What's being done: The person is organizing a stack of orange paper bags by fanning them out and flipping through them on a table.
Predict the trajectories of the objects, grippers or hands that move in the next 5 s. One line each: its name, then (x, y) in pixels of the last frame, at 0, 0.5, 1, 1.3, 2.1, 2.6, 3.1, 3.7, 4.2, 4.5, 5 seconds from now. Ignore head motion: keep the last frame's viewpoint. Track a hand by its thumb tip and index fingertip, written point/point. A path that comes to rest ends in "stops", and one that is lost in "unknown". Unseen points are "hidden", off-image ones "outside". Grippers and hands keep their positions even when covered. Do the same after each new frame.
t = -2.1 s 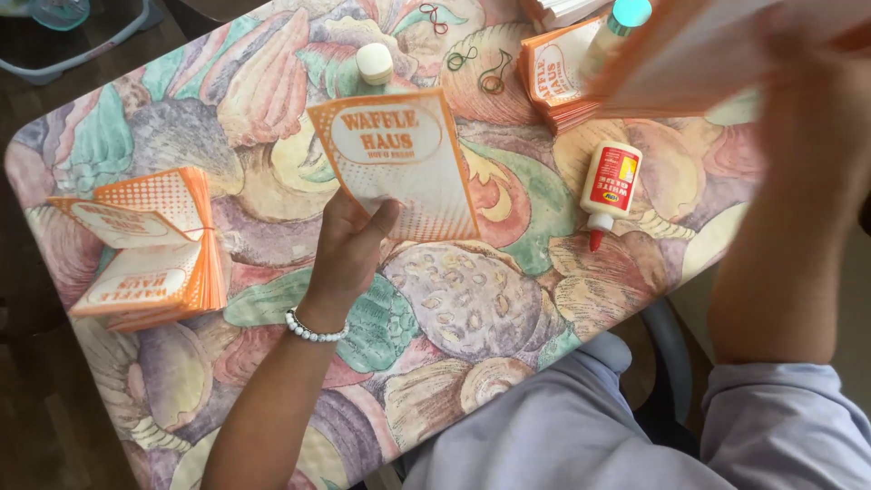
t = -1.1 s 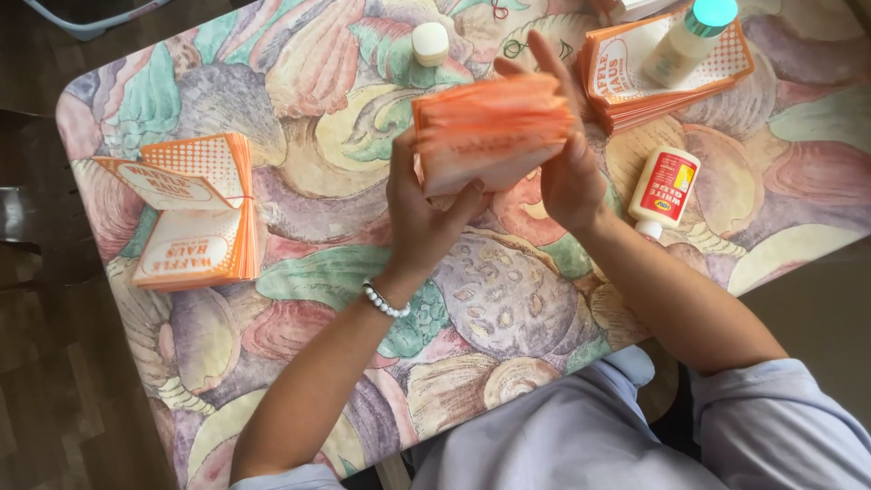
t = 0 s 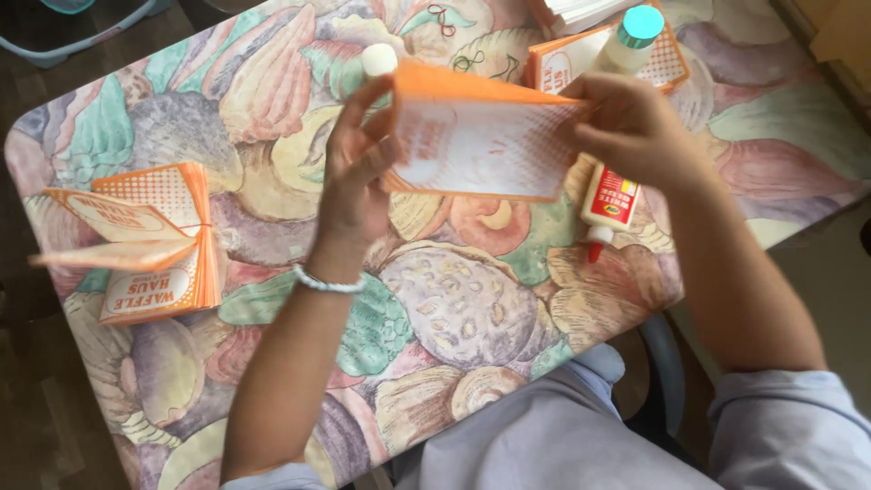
stack of orange paper bags: (483, 133) (540, 73) (612, 52) (604, 60) (615, 62) (584, 76) (572, 92) (573, 93) (581, 104) (508, 132) (390, 190)
bottle with teal cap: (626, 45) (626, 45) (710, 33) (752, 27) stops
left hand: (410, 147)/(399, 92) (497, 91)/(495, 81) (579, 60)/(568, 57) (576, 74)/(562, 78) (578, 73)/(555, 73) (550, 109)/(523, 53) (541, 136)/(511, 98) (540, 132)/(514, 94) (546, 154)/(508, 77) (548, 199)/(477, 91) (395, 206)/(379, 190)
right hand: (561, 131)/(553, 125) (623, 65)/(661, 8) unknown

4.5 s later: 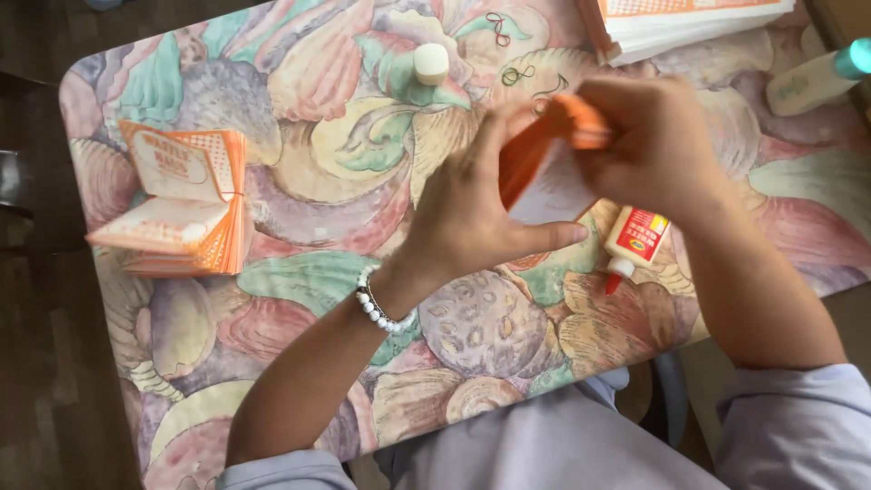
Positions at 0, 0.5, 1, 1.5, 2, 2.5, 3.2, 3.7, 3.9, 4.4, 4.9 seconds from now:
stack of orange paper bags: (551, 152) (424, 190) (426, 228) (417, 234) (399, 237) (384, 276) (410, 252) (401, 258) stops
left hand: (581, 226)/(529, 108) (426, 205)/(412, 187) (422, 228)/(407, 206) (407, 230)/(394, 210) (381, 240)/(370, 216) (370, 277)/(362, 245) (396, 252)/(388, 227) stops
right hand: (601, 143)/(614, 145) (430, 231)/(448, 148) (459, 210)/(458, 210) (475, 177)/(481, 190) (494, 184)/(487, 189) (491, 200)/(490, 194) (466, 223)/(463, 207) (480, 203)/(484, 201) (463, 204)/(474, 174) (479, 201)/(483, 206) (484, 200)/(488, 163)

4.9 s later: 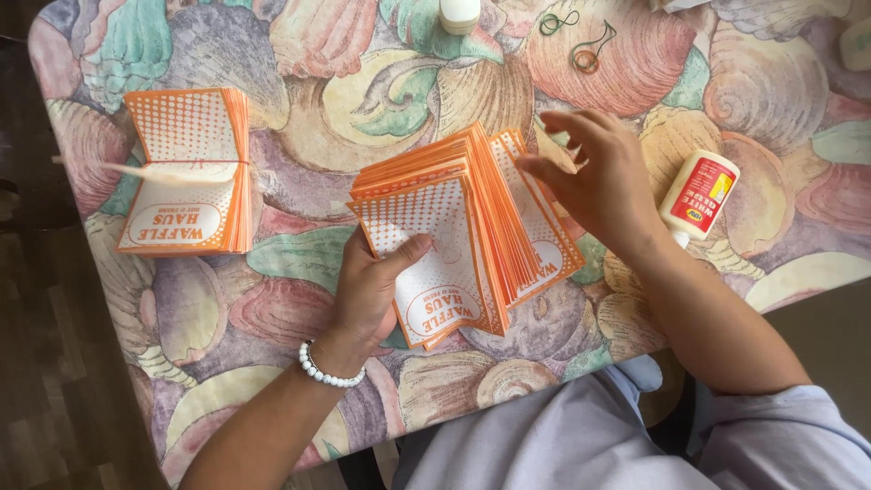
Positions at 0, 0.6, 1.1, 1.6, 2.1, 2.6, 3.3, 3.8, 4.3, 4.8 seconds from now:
right hand: (525, 171)/(530, 130) (520, 163)/(533, 147) (517, 165)/(529, 172) (512, 192)/(517, 167) (511, 191)/(506, 146) (522, 161)/(550, 87) (521, 164)/(544, 98) (527, 159)/(545, 97) (523, 161)/(546, 103) (531, 163)/(545, 108)

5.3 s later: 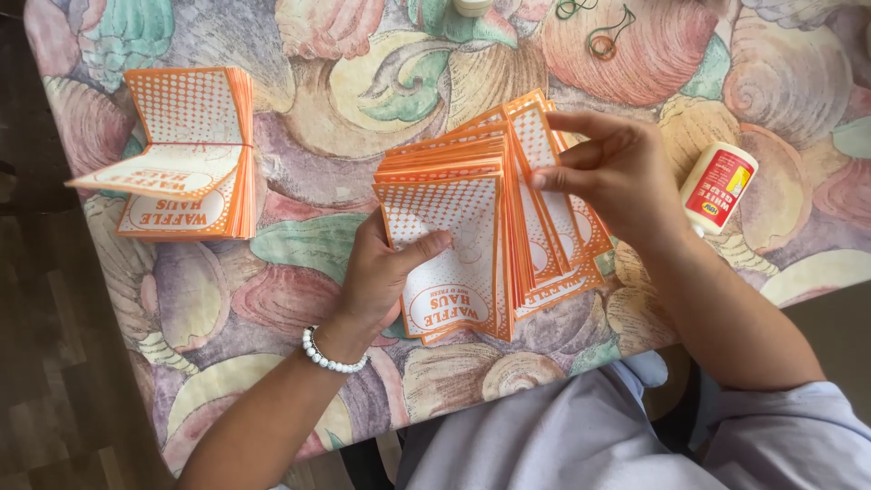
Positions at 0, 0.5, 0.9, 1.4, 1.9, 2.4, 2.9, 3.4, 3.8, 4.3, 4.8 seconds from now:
right hand: (538, 177)/(544, 116) (531, 187)/(533, 126) (540, 158)/(572, 74) (533, 182)/(538, 108) (553, 156)/(562, 100) (525, 186)/(523, 137) (538, 165)/(549, 96) (549, 143)/(552, 155) (523, 191)/(518, 159) (538, 165)/(552, 98) (564, 146)/(573, 91)

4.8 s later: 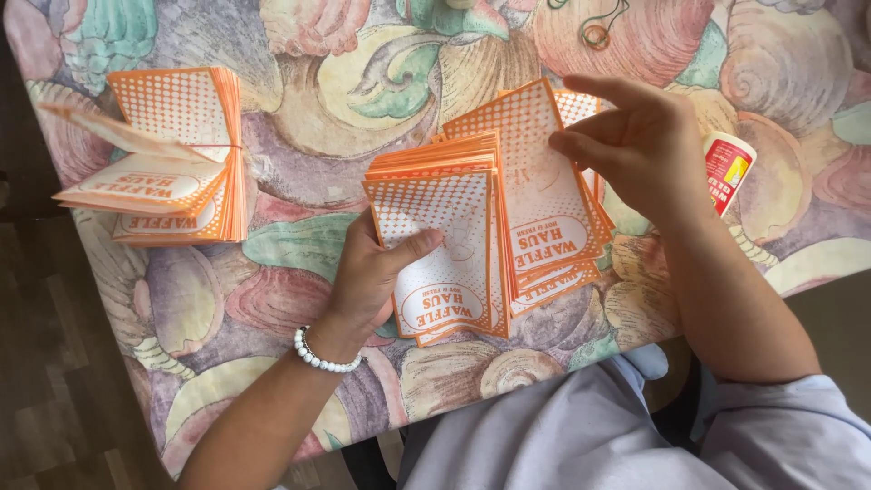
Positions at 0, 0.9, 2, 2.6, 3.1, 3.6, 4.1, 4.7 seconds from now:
right hand: (556, 139)/(564, 82) (548, 131)/(553, 145) (502, 191)/(510, 186) (509, 193)/(505, 164) (529, 145)/(551, 87) (536, 146)/(558, 79) (542, 149)/(561, 85) (535, 150)/(548, 90)

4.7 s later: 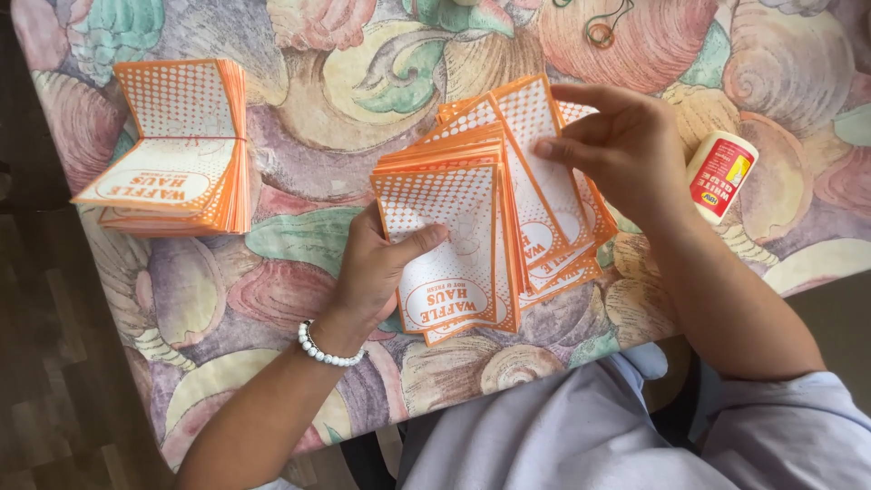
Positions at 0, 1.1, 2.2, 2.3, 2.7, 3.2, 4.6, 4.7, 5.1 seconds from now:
stack of orange paper bags: (442, 240) (443, 239) (441, 243) (440, 243) (440, 245) (439, 245) (453, 229) (456, 225) (442, 232)
left hand: (446, 232)/(435, 201) (447, 232)/(437, 201) (444, 229)/(432, 189) (442, 228)/(431, 188) (445, 232)/(435, 199) (444, 231)/(436, 204) (451, 220)/(441, 179) (457, 219)/(447, 177) (440, 222)/(429, 196)
right hand: (537, 147)/(550, 87) (542, 142)/(552, 85) (522, 178)/(537, 171) (535, 148)/(558, 133) (518, 184)/(526, 117) (524, 165)/(535, 90) (519, 198)/(508, 158) (520, 193)/(519, 150) (542, 137)/(574, 61)

